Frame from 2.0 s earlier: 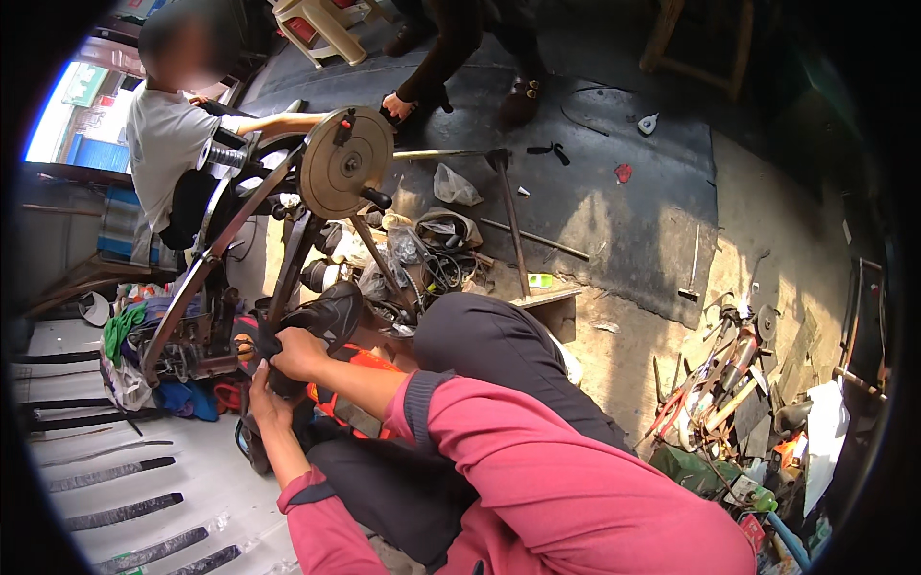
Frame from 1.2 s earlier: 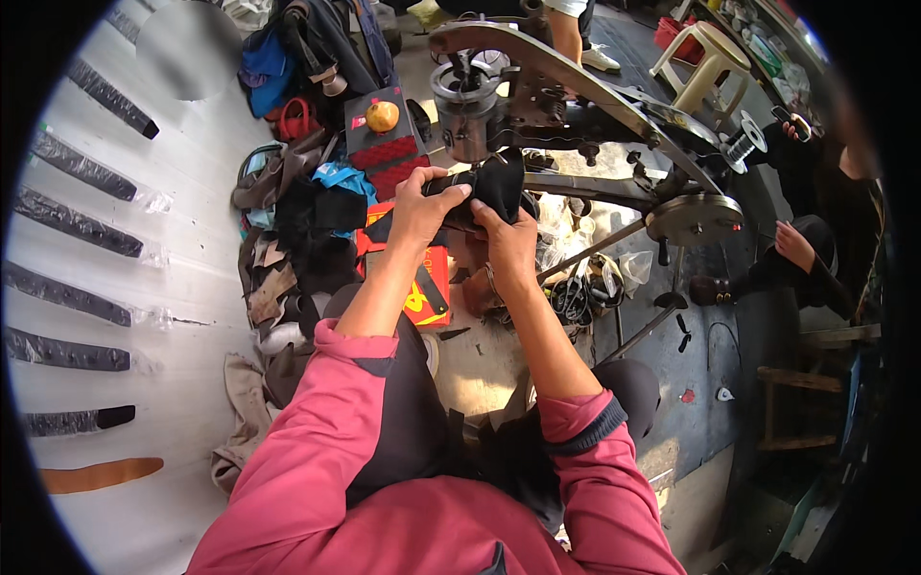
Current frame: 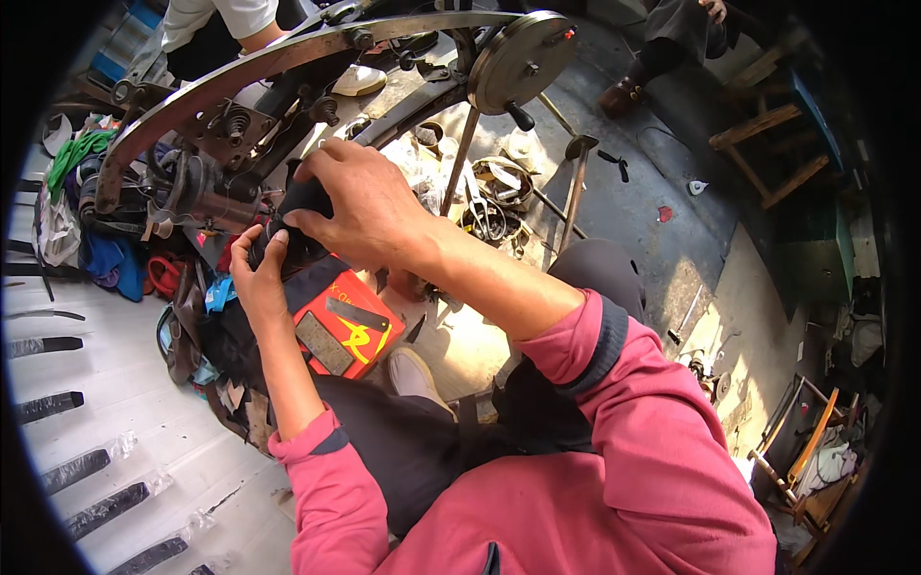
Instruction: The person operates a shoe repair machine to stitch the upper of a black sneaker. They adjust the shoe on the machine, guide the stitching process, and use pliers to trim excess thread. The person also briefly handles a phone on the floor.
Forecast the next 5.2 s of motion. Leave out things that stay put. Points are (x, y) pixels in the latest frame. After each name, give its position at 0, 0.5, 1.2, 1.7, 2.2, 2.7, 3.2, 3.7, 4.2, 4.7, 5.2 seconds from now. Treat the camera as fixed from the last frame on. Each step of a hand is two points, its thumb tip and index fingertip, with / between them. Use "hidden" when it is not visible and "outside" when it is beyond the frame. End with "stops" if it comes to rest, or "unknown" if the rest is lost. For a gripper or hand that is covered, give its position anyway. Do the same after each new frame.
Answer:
black sneaker with gray stripes: (294, 234) (300, 244) (304, 236) (321, 224) (324, 219) (324, 220) (327, 220) (326, 222) (321, 229) (321, 231) (299, 242)
metal crank wheel with black handle: (522, 63) (522, 63) (522, 63) (522, 63) (548, 64) (544, 62) (529, 67) (532, 68) (545, 63) (522, 63) (522, 63)
left hand: (278, 235)/(262, 229) (279, 234)/(265, 229) (293, 235)/(270, 233) (302, 231)/(274, 225) (305, 229)/(272, 224) (304, 231)/(274, 227) (305, 229)/(280, 224) (304, 226)/(280, 222) (298, 227)/(274, 223) (300, 227)/(274, 226) (283, 233)/(267, 233)
right hand: (298, 224)/(310, 180) (268, 217)/(283, 194) (285, 200)/(280, 188) (355, 163)/(345, 141) (525, 117)/(537, 125) (575, 40)/(580, 49) (529, 84)/(541, 94) (518, 111)/(528, 119) (554, 99)/(563, 103) (501, 150)/(519, 161) (292, 226)/(313, 245)

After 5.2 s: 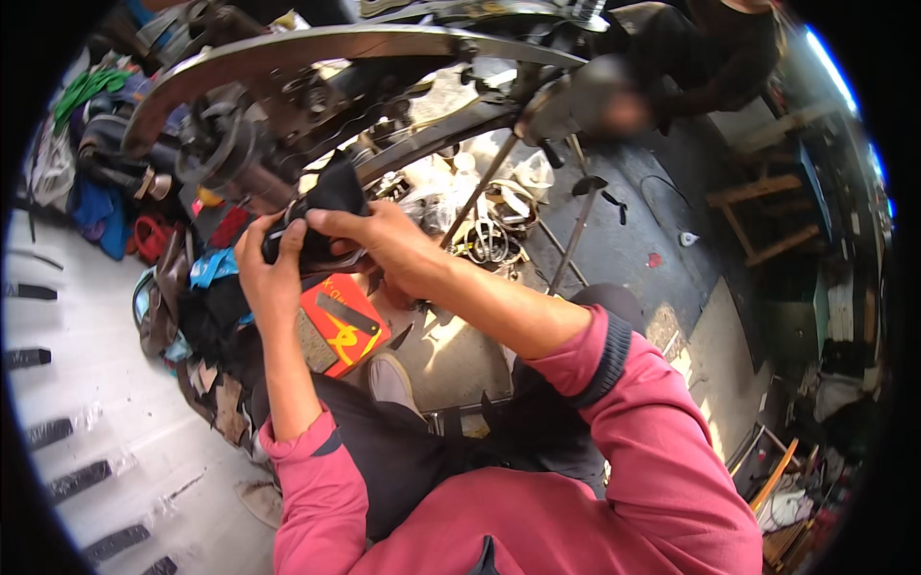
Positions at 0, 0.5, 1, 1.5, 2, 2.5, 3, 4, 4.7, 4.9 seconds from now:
black sneaker with gray stripes: (317, 233) (318, 223) (316, 232) (317, 221) (328, 219) (328, 214) (336, 221) (329, 232) (329, 218) (329, 217)
left hand: (300, 220)/(280, 216) (294, 220)/(283, 214) (295, 223)/(288, 208) (292, 226)/(282, 208) (308, 224)/(295, 206) stops
right hand: (318, 216)/(330, 239) (317, 222)/(323, 226) (325, 238)/(329, 226) (310, 237)/(320, 229) (325, 227)/(327, 230) (330, 223)/(336, 228) (370, 268)/(367, 268) (338, 229)/(322, 208) (341, 228)/(327, 217) (352, 233)/(336, 229)

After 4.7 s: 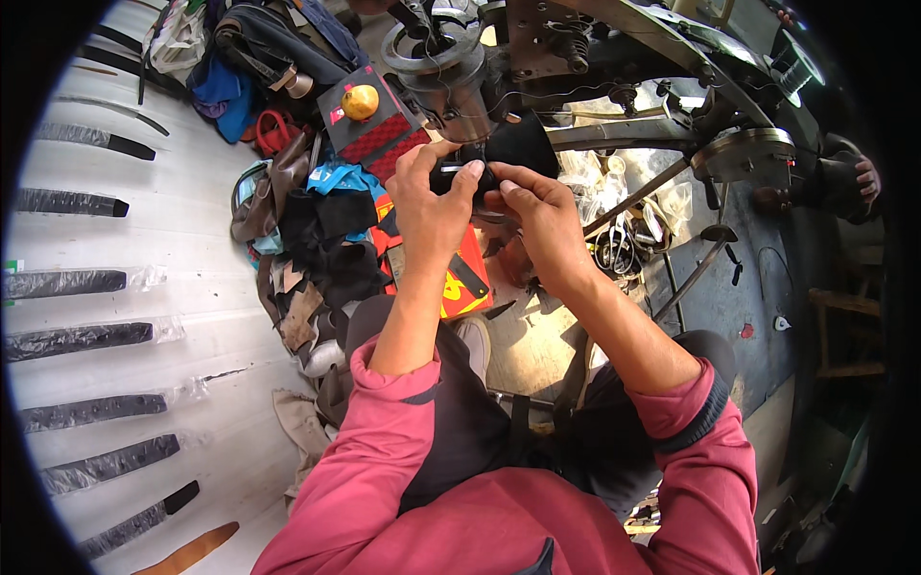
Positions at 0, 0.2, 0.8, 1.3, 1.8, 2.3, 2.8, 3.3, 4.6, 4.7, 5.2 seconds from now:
black sneaker with gray stripes: (492, 170) (492, 169) (497, 170) (503, 171) (509, 168) (513, 170) (510, 170) (511, 169) (504, 175) stops
right hand: (504, 184)/(489, 168) (511, 193)/(493, 183) (496, 185)/(503, 191) (502, 197)/(505, 202) (554, 233)/(550, 211) (705, 185)/(713, 189) (770, 156)/(768, 157) (712, 180)/(716, 188) (698, 182)/(700, 192) (725, 165)/(725, 176) (716, 188)/(718, 191)

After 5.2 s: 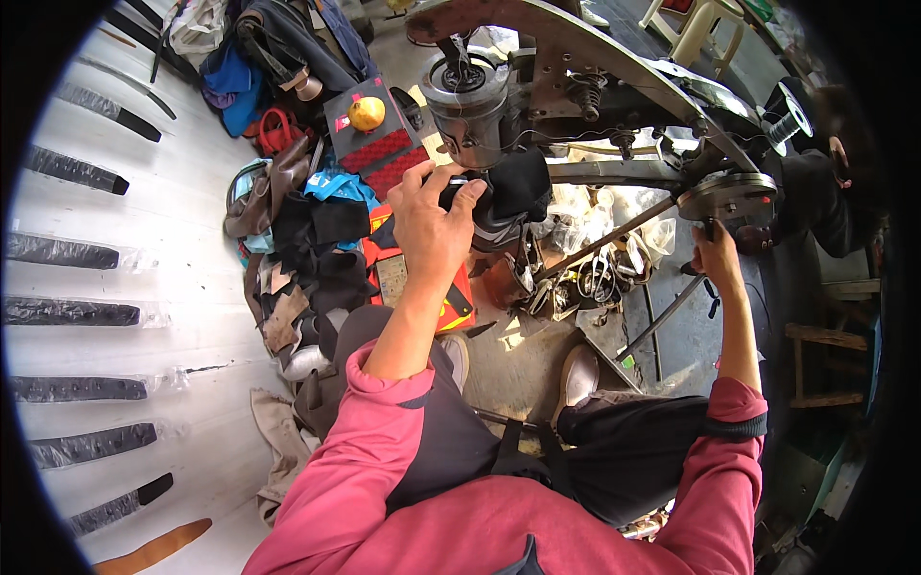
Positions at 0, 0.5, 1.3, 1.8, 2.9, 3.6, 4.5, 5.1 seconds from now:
right hand: (699, 225)/(701, 228) (762, 207)/(761, 212) (587, 248)/(582, 242) (495, 191)/(498, 203) (488, 210)/(485, 216) (637, 262)/(639, 245) (725, 205)/(725, 201) (687, 223)/(688, 226)

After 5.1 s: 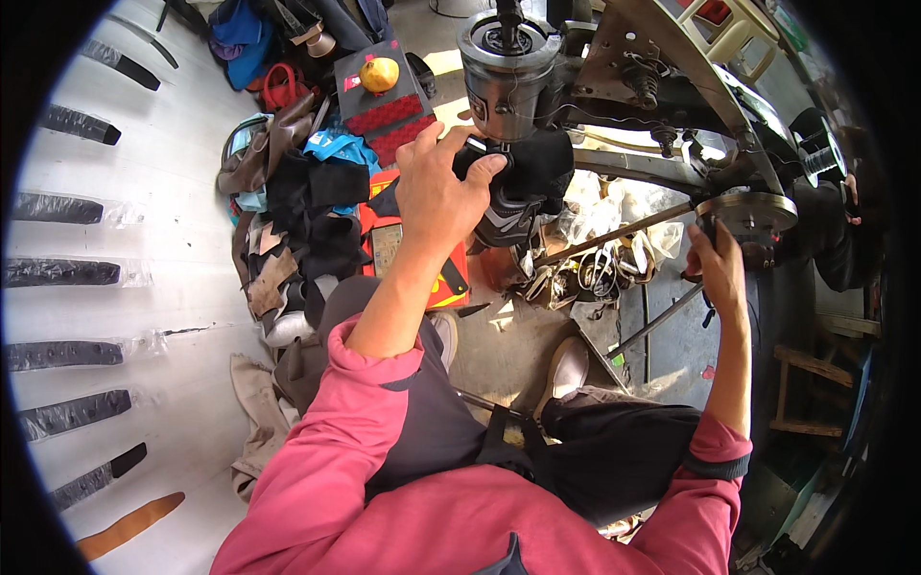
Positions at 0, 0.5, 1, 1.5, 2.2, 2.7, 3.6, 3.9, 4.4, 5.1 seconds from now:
black sneaker with gray stripes: (512, 187) (511, 187) (511, 189) (505, 186) (500, 196) (497, 205) (498, 210) (494, 217) (498, 221) (505, 208)
left hand: (498, 162)/(473, 135) (496, 159)/(471, 135) (497, 156)/(469, 132) (495, 153)/(471, 127) (496, 145)/(469, 124) (495, 145)/(464, 125) (496, 144)/(472, 124) (498, 143)/(475, 121) (501, 142)/(479, 117) (500, 140)/(482, 124)
right hand: (700, 231)/(700, 234) (700, 233)/(697, 239) (717, 239)/(716, 242) (755, 237)/(752, 242) (741, 235)/(739, 241) (773, 230)/(769, 234) (702, 234)/(702, 239) (779, 220)/(773, 224) (722, 224)/(719, 230) (684, 237)/(682, 246)

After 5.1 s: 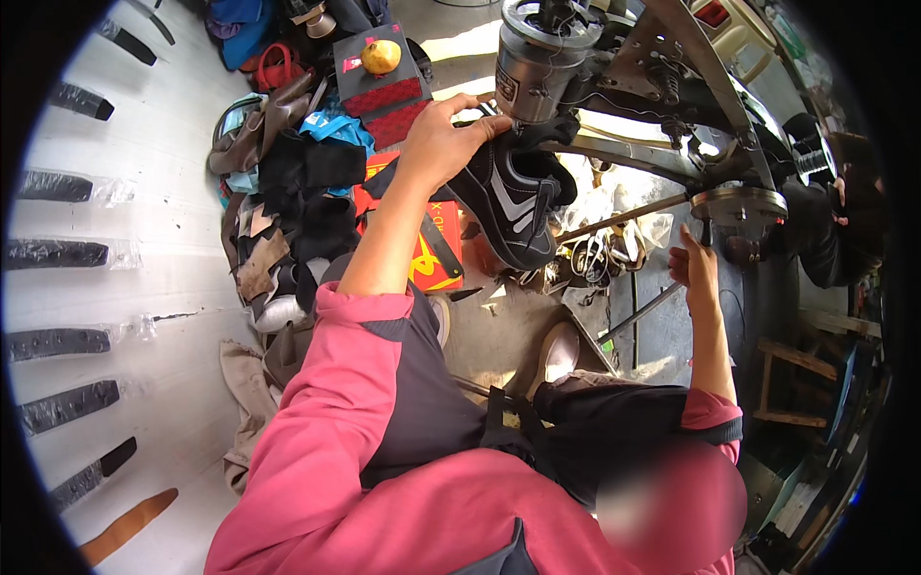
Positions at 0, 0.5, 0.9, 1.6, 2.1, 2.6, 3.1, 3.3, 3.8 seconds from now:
black sneaker with gray stripes: (508, 191) (507, 184) (507, 179) (490, 217) (491, 205) (493, 208) (493, 205) (503, 207) (506, 202)
left hand: (507, 125)/(487, 108) (503, 125)/(473, 110) (482, 150)/(470, 118) (470, 149)/(454, 132) (480, 154)/(454, 129) (479, 153)/(454, 130) (479, 153)/(459, 138) (480, 155)/(463, 142) (483, 156)/(467, 143)
right hand: (677, 226)/(674, 235) (522, 135)/(518, 155) (519, 145)/(521, 165) (507, 166)/(500, 163) (522, 161)/(506, 171) (514, 149)/(514, 156) (515, 162)/(514, 160) (516, 164)/(512, 158) (510, 174)/(507, 166)

